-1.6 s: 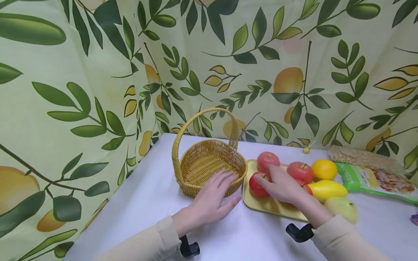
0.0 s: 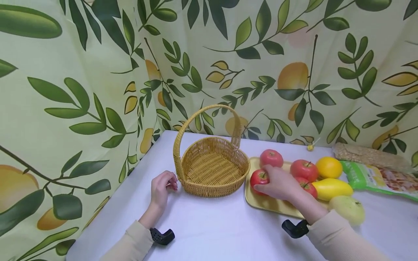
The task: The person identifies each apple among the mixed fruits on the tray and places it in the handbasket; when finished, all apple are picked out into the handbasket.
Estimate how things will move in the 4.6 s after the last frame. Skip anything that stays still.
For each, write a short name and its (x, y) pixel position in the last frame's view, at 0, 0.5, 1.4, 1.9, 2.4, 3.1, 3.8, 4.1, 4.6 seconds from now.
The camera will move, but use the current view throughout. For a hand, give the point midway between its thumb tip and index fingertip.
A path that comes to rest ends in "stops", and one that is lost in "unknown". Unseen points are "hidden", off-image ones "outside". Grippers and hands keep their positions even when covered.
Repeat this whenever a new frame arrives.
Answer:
red apple: (260, 182) (260, 181) (258, 179) (261, 173) (256, 159) (233, 154) (224, 154) (222, 151) (218, 151)
left hand: (174, 179) (180, 174) (184, 176) stops
right hand: (261, 180) (261, 179) (262, 180) (265, 172) (260, 156) (236, 151) (225, 152) (223, 150) (218, 149)

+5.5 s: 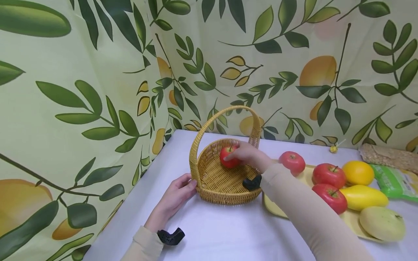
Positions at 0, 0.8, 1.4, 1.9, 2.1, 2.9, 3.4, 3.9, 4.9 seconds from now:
red apple: (330, 199) (330, 199) (330, 199) (330, 199) (330, 199) (330, 199) (323, 201) (322, 202) (302, 196)
right hand: (231, 154) (242, 153) (262, 161) (294, 177) (310, 183) (336, 191) (330, 195) (329, 196) (309, 191)

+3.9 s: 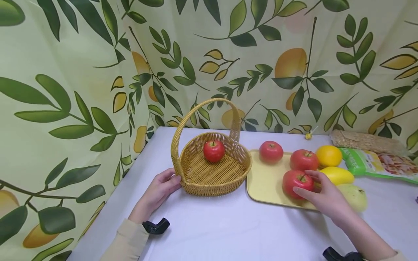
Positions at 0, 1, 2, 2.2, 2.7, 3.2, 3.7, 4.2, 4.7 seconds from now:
red apple: (297, 184) (278, 180) (260, 161) (258, 157) (246, 148) (233, 146) (222, 152) (216, 155) (208, 157)
right hand: (305, 180) (287, 177) (272, 158) (269, 154) (255, 145) (241, 143) (228, 149) (219, 151) (211, 153)

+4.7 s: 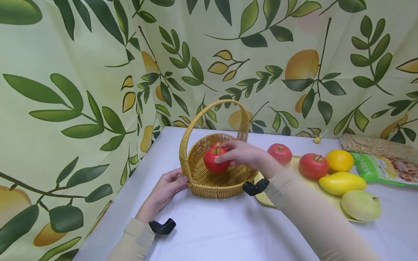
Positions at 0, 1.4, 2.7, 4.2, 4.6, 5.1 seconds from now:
red apple: (217, 159) (203, 168) (203, 165) stops
right hand: (219, 155) (201, 165) (217, 155) (266, 149) (276, 147) (282, 148)

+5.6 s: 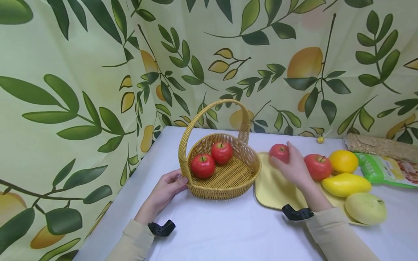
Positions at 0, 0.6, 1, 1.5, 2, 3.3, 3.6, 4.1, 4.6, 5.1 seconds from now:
red apple: (280, 154) (279, 156) (279, 157) (276, 159) (276, 160) (277, 163) (278, 160) (277, 154) (274, 151) (265, 148)
right hand: (283, 149) (284, 153) (286, 153) (283, 153) (284, 155) (285, 158) (285, 156) (284, 150) (279, 147) (270, 143)

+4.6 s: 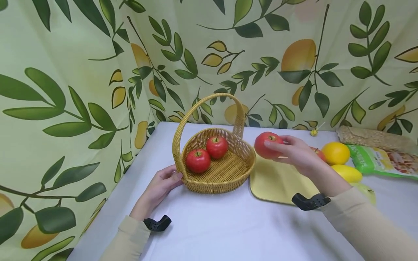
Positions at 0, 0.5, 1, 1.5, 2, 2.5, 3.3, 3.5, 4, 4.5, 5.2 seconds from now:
red apple: (268, 145) (259, 143) (254, 145) (245, 148) (237, 152) (231, 158) (228, 164) (228, 163) (220, 170) (217, 171) (216, 173)
right hand: (273, 141) (264, 137) (258, 141) (248, 144) (239, 148) (232, 153) (228, 161) (228, 161) (219, 167) stops

